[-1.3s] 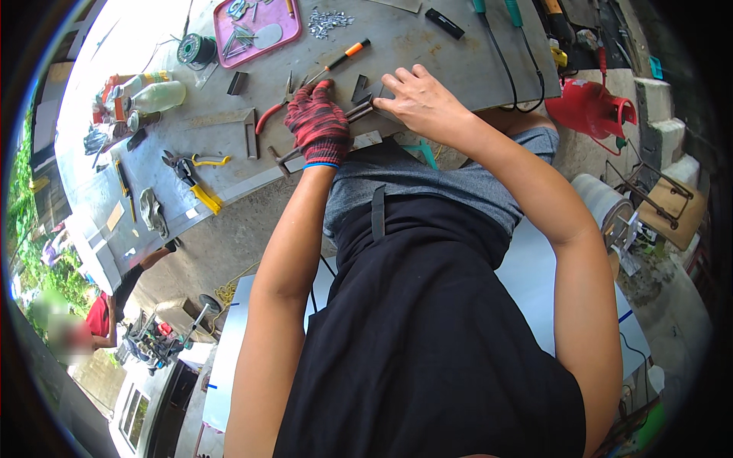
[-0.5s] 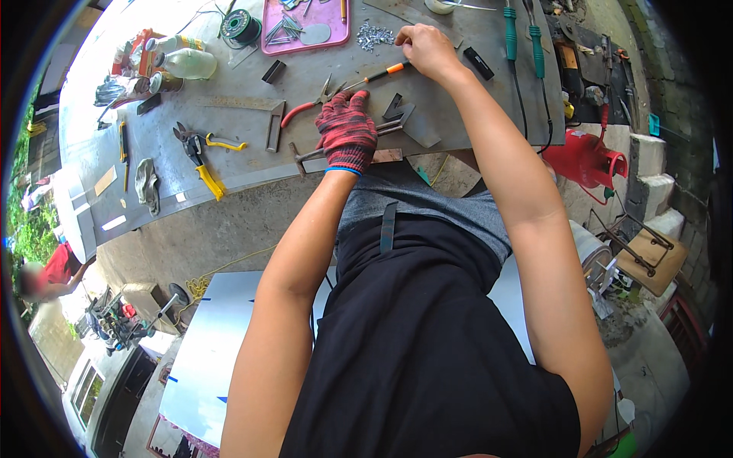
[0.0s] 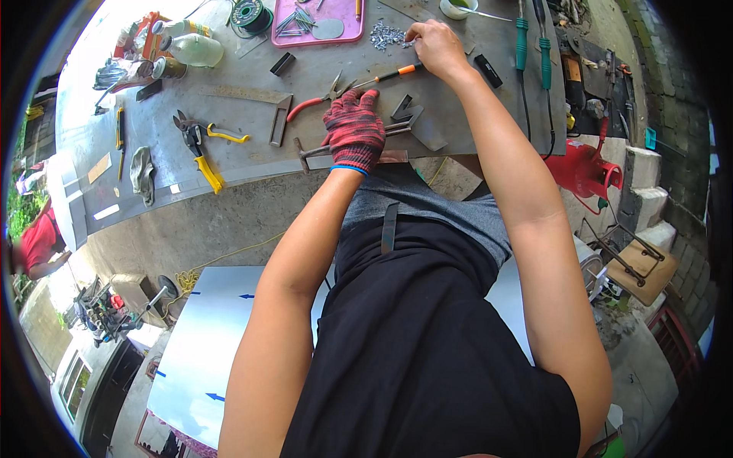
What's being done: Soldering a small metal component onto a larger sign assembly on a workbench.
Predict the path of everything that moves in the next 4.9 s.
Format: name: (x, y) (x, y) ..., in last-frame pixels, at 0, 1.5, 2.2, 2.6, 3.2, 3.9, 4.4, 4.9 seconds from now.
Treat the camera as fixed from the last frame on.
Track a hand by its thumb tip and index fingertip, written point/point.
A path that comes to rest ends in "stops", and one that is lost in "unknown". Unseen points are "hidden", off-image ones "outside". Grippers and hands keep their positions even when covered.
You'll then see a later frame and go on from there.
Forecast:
thin silver flux applicator: (486, 15) hidden hidden (492, 47) (473, 9) (489, 19) (493, 57) (438, 135)
right hand: (417, 40)/(409, 37) (424, 79)/(430, 76) (407, 123)/(411, 122) (480, 43)/(489, 41) (475, 8)/(478, 6) (506, 24)/(507, 23) (516, 66)/(513, 63) (448, 146)/(448, 139)

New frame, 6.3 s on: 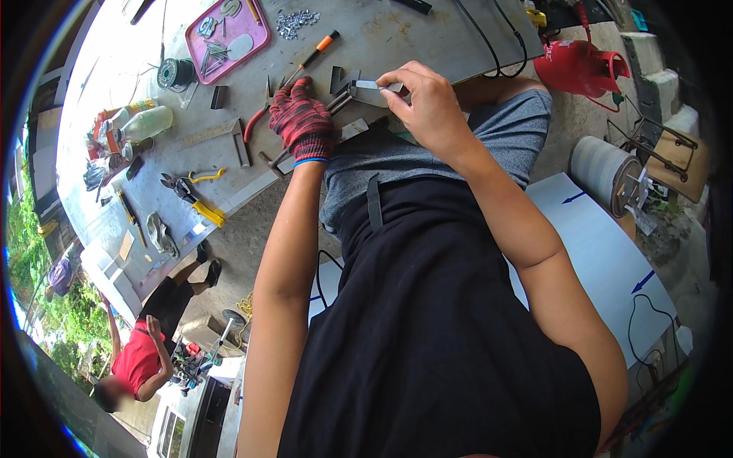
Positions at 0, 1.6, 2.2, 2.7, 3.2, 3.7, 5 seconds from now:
green-handled soldering iron: outside outside outside outside (434, 30) (416, 32) (411, 31)
thin silver flux applicator: (374, 86) outside hidden hidden hidden hidden hidden
right hand: (385, 93)/(384, 86) outside outside outside (465, 19)/(443, 14) (444, 22)/(427, 21) (437, 24)/(422, 20)

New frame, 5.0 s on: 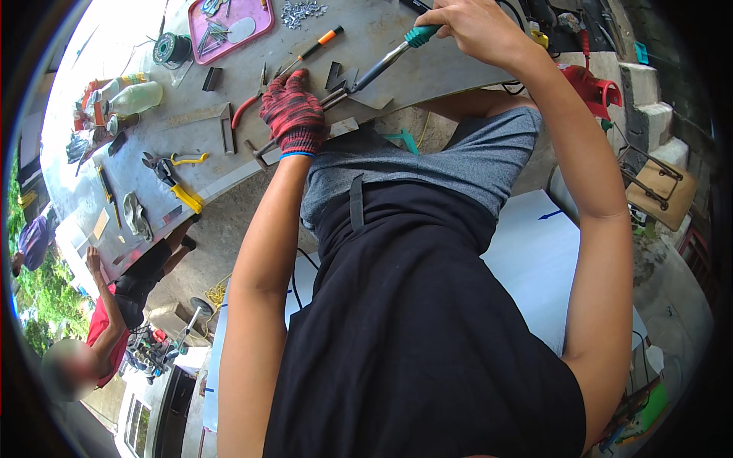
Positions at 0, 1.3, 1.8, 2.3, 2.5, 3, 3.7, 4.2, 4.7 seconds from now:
right hand: (445, 33)/(431, 28) (438, 29)/(423, 24) (445, 33)/(434, 30) (439, 21)/(424, 22) (440, 20)/(419, 18) (437, 23)/(426, 26) (435, 26)/(426, 27) (431, 23)/(424, 24) (438, 23)/(429, 24)

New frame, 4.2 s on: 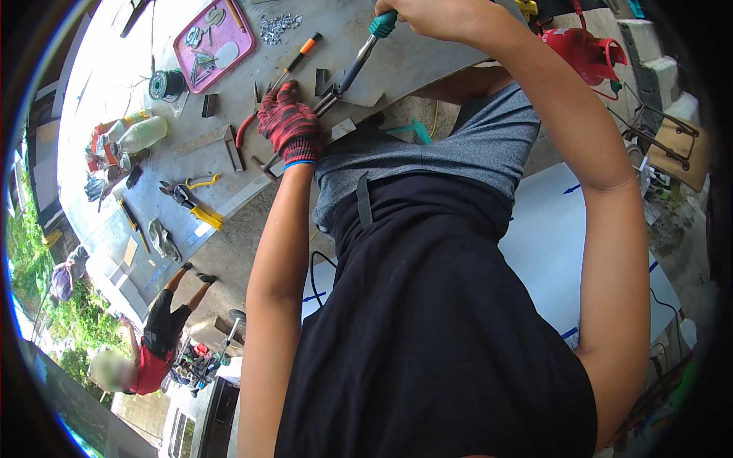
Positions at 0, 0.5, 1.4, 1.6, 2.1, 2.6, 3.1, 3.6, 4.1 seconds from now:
green-handled soldering iron: (383, 25) (388, 25) (384, 27) (402, 17) outside outside outside outside outside
right hand: (401, 11)/(396, 13) (408, 10)/(401, 13) (404, 13)/(401, 15) (424, 5)/(411, 6) outside outside outside (363, 105)/(362, 90) (359, 105)/(356, 96)

